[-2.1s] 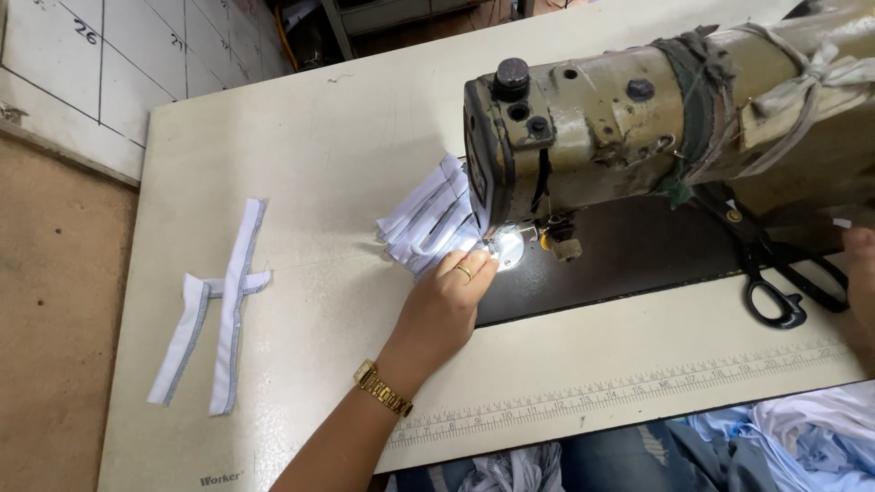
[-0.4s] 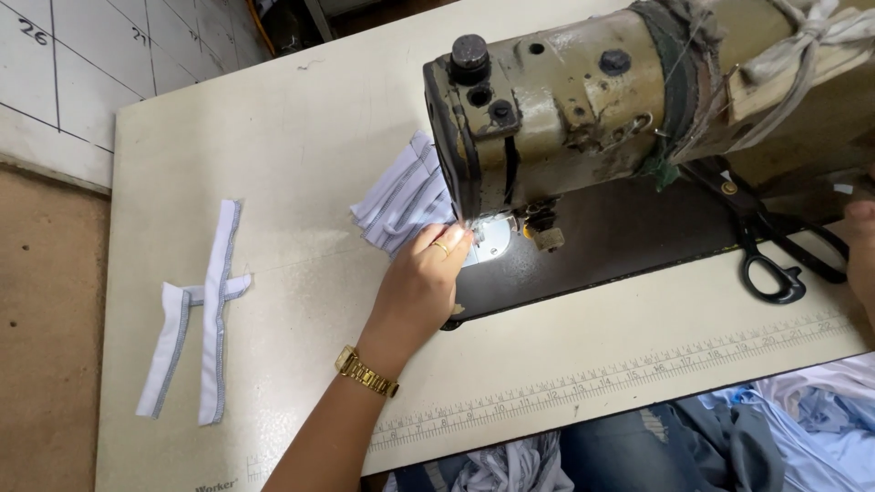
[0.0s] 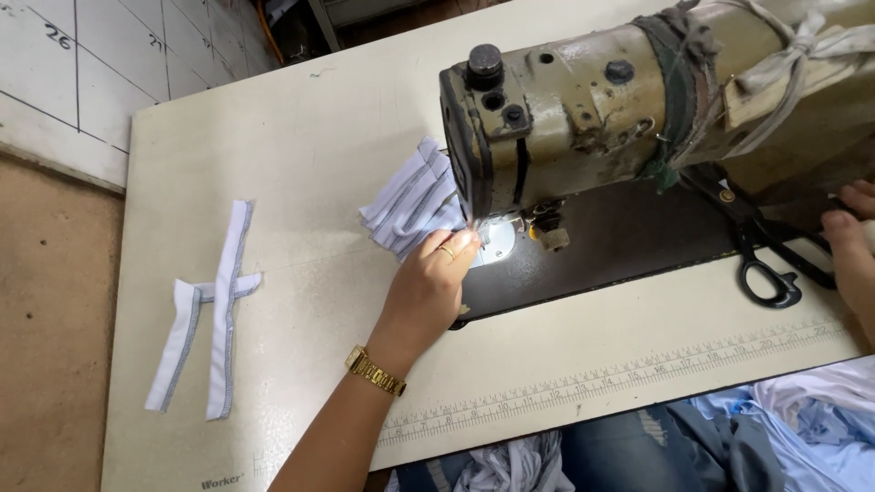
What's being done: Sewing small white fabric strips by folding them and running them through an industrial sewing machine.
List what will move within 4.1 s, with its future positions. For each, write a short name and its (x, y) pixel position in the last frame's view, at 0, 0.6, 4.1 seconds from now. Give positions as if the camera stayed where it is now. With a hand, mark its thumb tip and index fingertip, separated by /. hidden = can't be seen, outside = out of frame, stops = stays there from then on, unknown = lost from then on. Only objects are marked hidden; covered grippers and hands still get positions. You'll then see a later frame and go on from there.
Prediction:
white fabric strip with gray edge: (226, 306) (226, 306) (218, 283)
folded white fabric strip: (440, 232) (425, 243) (403, 213)
left hand: (437, 272)/(475, 239) (445, 260)/(474, 239) (221, 271)/(210, 266)

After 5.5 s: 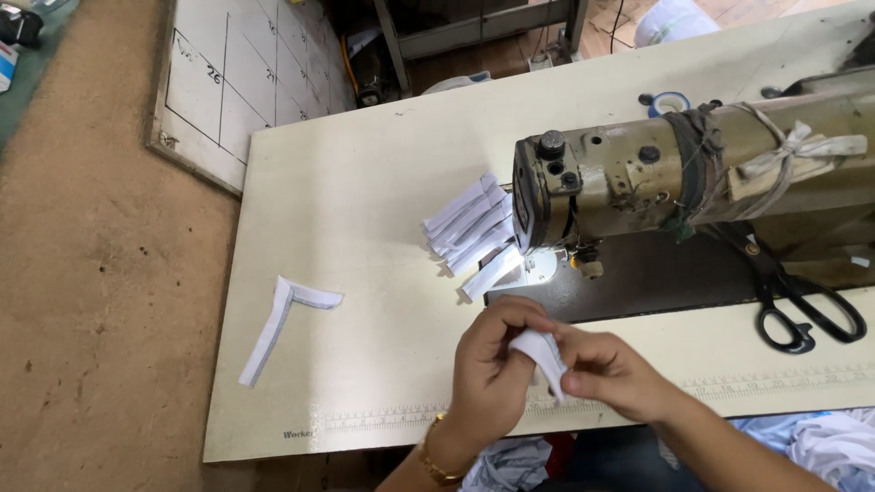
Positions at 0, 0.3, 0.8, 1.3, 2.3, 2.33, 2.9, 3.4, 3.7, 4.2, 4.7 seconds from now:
white fabric strip with gray edge: (543, 355) (523, 337) (538, 339) (504, 313) (508, 307) (509, 307) (521, 296) (510, 309) (507, 310) (521, 356) (584, 364)
left hand: (535, 337)/(549, 329) (516, 319)/(523, 295) (511, 307)/(518, 268) (498, 299)/(497, 280) (469, 282)/(488, 270) (468, 282)/(488, 270) (554, 320)/(533, 289) (535, 324)/(508, 291) (540, 331)/(509, 293) (532, 365)/(519, 320) (591, 361)/(588, 360)
right hand: (563, 380)/(561, 390) (548, 356)/(545, 366) (558, 354)/(552, 362) (529, 342)/(527, 341) (556, 342)/(553, 333) (556, 341)/(554, 331) (564, 317)/(561, 322) (557, 336)/(559, 333) (560, 334)/(561, 333) (587, 341)/(583, 336) (615, 354)/(601, 337)

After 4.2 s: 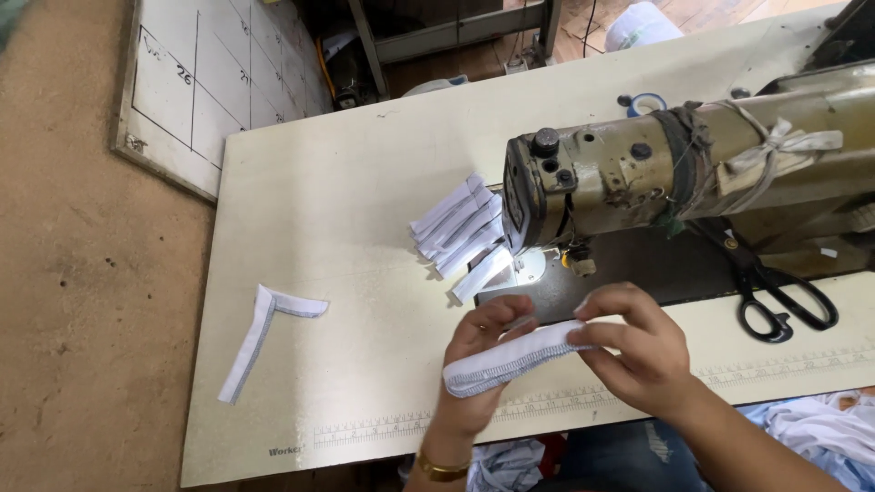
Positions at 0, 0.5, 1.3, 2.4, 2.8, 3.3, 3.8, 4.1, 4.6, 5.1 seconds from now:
white fabric strip with gray edge: (514, 357) (576, 362) (578, 364) (483, 328) (540, 350) (540, 358) (543, 376) (530, 387) (610, 411) (584, 448)
black tailor scissors: (746, 265) (746, 265) (746, 265) (740, 345) (644, 425) (628, 422) (733, 358) (750, 298) stops
left hand: (526, 365)/(511, 320) (582, 358)/(579, 357) (567, 339)/(561, 320) (487, 326)/(487, 343) (546, 346)/(539, 365) (553, 352)/(543, 372) (553, 367)/(552, 374) (538, 383)/(542, 379) (607, 429)/(614, 388) (587, 447)/(600, 436)
right hand: (578, 339)/(573, 334) (606, 350)/(592, 334) (604, 345)/(613, 338) (780, 416)/(762, 390) (716, 484)/(669, 485) (671, 477)/(648, 470) (728, 409)/(744, 386) (745, 351)/(776, 342) (645, 386)/(644, 396) (618, 402)/(605, 369)

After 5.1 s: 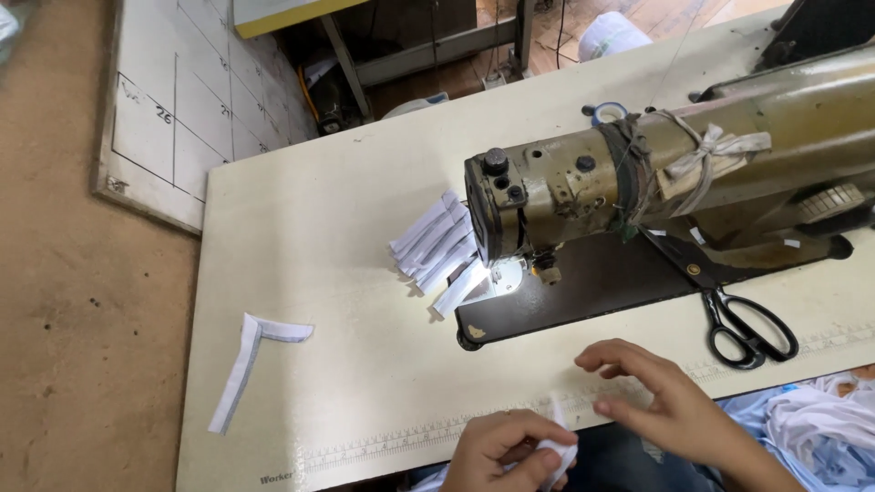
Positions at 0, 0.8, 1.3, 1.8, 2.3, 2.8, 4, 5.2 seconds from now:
white fabric strip with gray edge: (558, 451) (570, 423) (567, 392) (566, 372) (521, 334) (518, 328) (528, 337) (525, 343)
left hand: (560, 450)/(572, 438) (570, 413)/(560, 415) (565, 388)/(555, 396) (563, 377)/(566, 381) (525, 353)/(524, 341) (529, 353)/(526, 339) (532, 348)/(531, 337) (506, 318)/(485, 292)
right hand: (593, 403)/(580, 371) (588, 395)/(568, 380) (579, 380)/(563, 365) (579, 315)/(564, 311) (554, 400)/(563, 379) (546, 383)/(552, 371) (555, 380)/(561, 389) (552, 389)/(571, 398)

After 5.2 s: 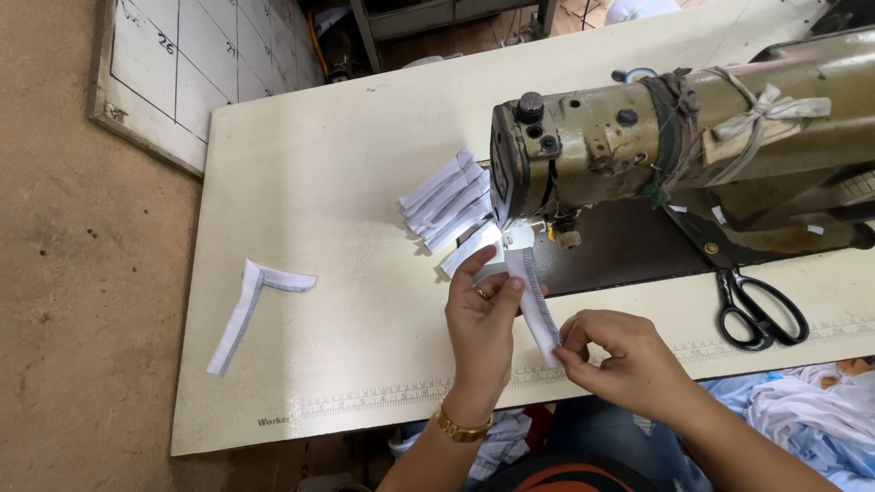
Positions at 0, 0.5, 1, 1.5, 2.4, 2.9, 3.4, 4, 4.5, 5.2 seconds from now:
white fabric strip with gray edge: (535, 306) (535, 312) (528, 322) (560, 352) (568, 352) (515, 303) (490, 284) (497, 280) (503, 258) (487, 255)
left hand: (518, 279)/(498, 252) (512, 271)/(486, 240) (508, 287)/(474, 252) (569, 341)/(549, 292) (589, 346)/(584, 354) (492, 309)/(494, 315) (463, 292)/(464, 294) (472, 290)/(466, 282) (499, 276)/(503, 278) (510, 278)/(506, 253)
right hand: (558, 353)/(577, 363) (557, 355)/(576, 364) (554, 362)/(565, 351) (584, 345)/(577, 334) (590, 348)/(599, 352) (547, 285)/(550, 290) (532, 262)/(547, 264) (529, 265)/(541, 266) (530, 252)/(545, 255) (549, 247)/(564, 250)

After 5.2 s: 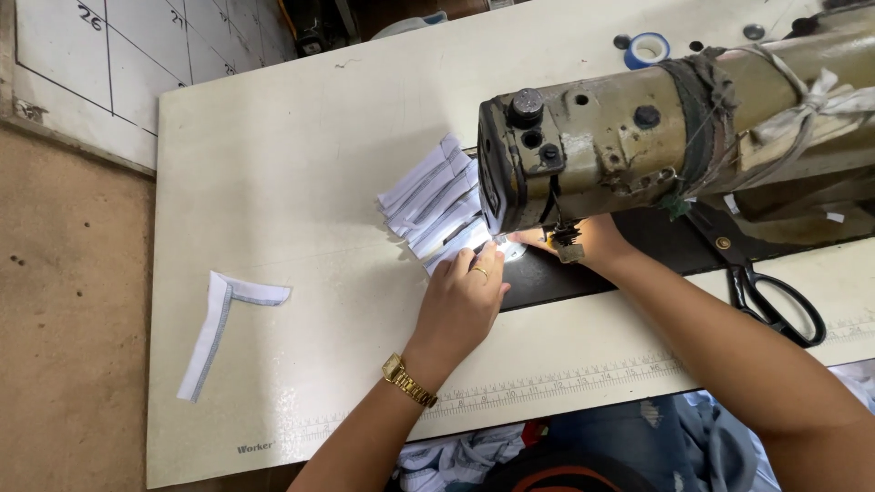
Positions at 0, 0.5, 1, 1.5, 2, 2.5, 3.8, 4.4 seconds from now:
left hand: (505, 282)/(500, 254) (503, 280)/(499, 253) (491, 260)/(489, 278) (485, 270)/(501, 250) (487, 273)/(504, 252) (484, 273)/(502, 256) (477, 265)/(498, 249) (476, 270)/(499, 256)
right hand: (546, 240)/(562, 243) (579, 246)/(598, 252) (839, 229)/outside (840, 226)/outside (844, 227)/outside (836, 232)/outside (817, 237)/(862, 211) (815, 244)/outside

